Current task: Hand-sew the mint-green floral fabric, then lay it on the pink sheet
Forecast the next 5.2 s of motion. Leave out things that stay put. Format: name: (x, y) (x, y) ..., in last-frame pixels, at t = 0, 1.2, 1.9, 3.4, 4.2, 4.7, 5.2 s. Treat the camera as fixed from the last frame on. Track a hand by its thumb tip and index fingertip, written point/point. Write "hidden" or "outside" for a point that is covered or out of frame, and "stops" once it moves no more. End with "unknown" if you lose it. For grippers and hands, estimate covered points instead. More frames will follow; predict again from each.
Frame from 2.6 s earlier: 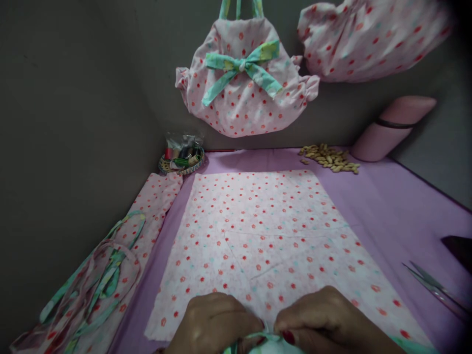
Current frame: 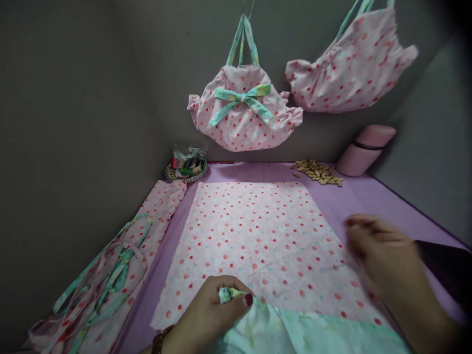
mint-green floral fabric: (295, 332) (285, 330) (266, 328) (258, 325) (258, 327) (262, 334) (252, 326)
sewing needle with thread: (345, 224) (264, 268) (261, 294) (256, 294) (252, 292) (251, 299) (248, 284)
left hand: (257, 294)/(255, 304) (255, 295)/(256, 304) (253, 293)/(250, 301) (251, 290)/(248, 298) (244, 300)/(249, 309) (252, 309)/(253, 328) (239, 291)/(248, 296)
right hand: (350, 228)/(360, 228) (276, 274)/(280, 290) (267, 298)/(271, 314) (270, 301)/(265, 325) (264, 306)/(256, 326) (262, 307)/(265, 330) (266, 313)/(271, 333)

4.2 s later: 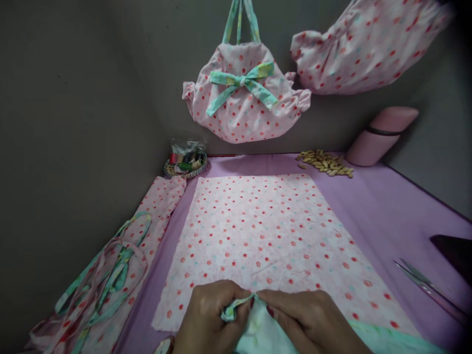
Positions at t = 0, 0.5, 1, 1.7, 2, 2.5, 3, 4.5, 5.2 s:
mint-green floral fabric: (262, 331) (267, 338) (255, 331) (279, 340) (289, 340) (316, 346) (293, 342) (303, 342) (322, 346)
sewing needle with thread: (255, 293) (255, 300) (251, 286) (268, 294) (268, 267) (271, 279) (274, 290) (269, 267) (276, 259)
left hand: (247, 302)/(252, 312) (255, 313)/(257, 332) (241, 293)/(251, 298) (259, 318)/(270, 323) (263, 314)/(269, 325) (261, 321)/(257, 322) (262, 312)/(259, 314) (264, 311)/(257, 317) (263, 313)/(251, 325)
right hand: (269, 309)/(260, 329) (266, 309)/(270, 333) (271, 317)/(276, 337) (266, 288)/(268, 307) (290, 259)/(295, 273) (378, 215)/(367, 225) (279, 300)/(283, 314) (286, 263)/(286, 274) (296, 250)/(297, 255)

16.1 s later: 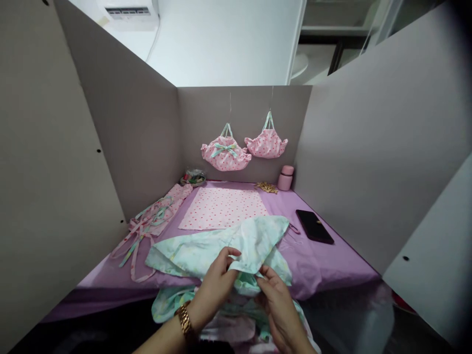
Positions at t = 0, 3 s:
left hand: (238, 269)/(241, 258) (247, 282)/(240, 276)
right hand: (251, 276)/(252, 267) (247, 283)/(247, 288)

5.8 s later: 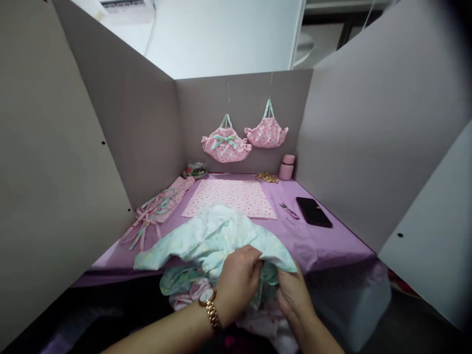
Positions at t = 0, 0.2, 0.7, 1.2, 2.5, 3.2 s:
mint-green floral fabric: (220, 241) (213, 240) (207, 247) (205, 249) (209, 259) (209, 262)
left hand: (268, 269)/(272, 263) (254, 251)/(261, 252) (244, 254)/(246, 242) (240, 251)/(242, 240) (248, 272)/(252, 262) (242, 252)/(245, 241)
right hand: (267, 253)/(266, 246) (260, 256)/(264, 246) (253, 263)/(259, 251) (249, 268)/(255, 256) (256, 265)/(261, 253) (251, 269)/(254, 252)

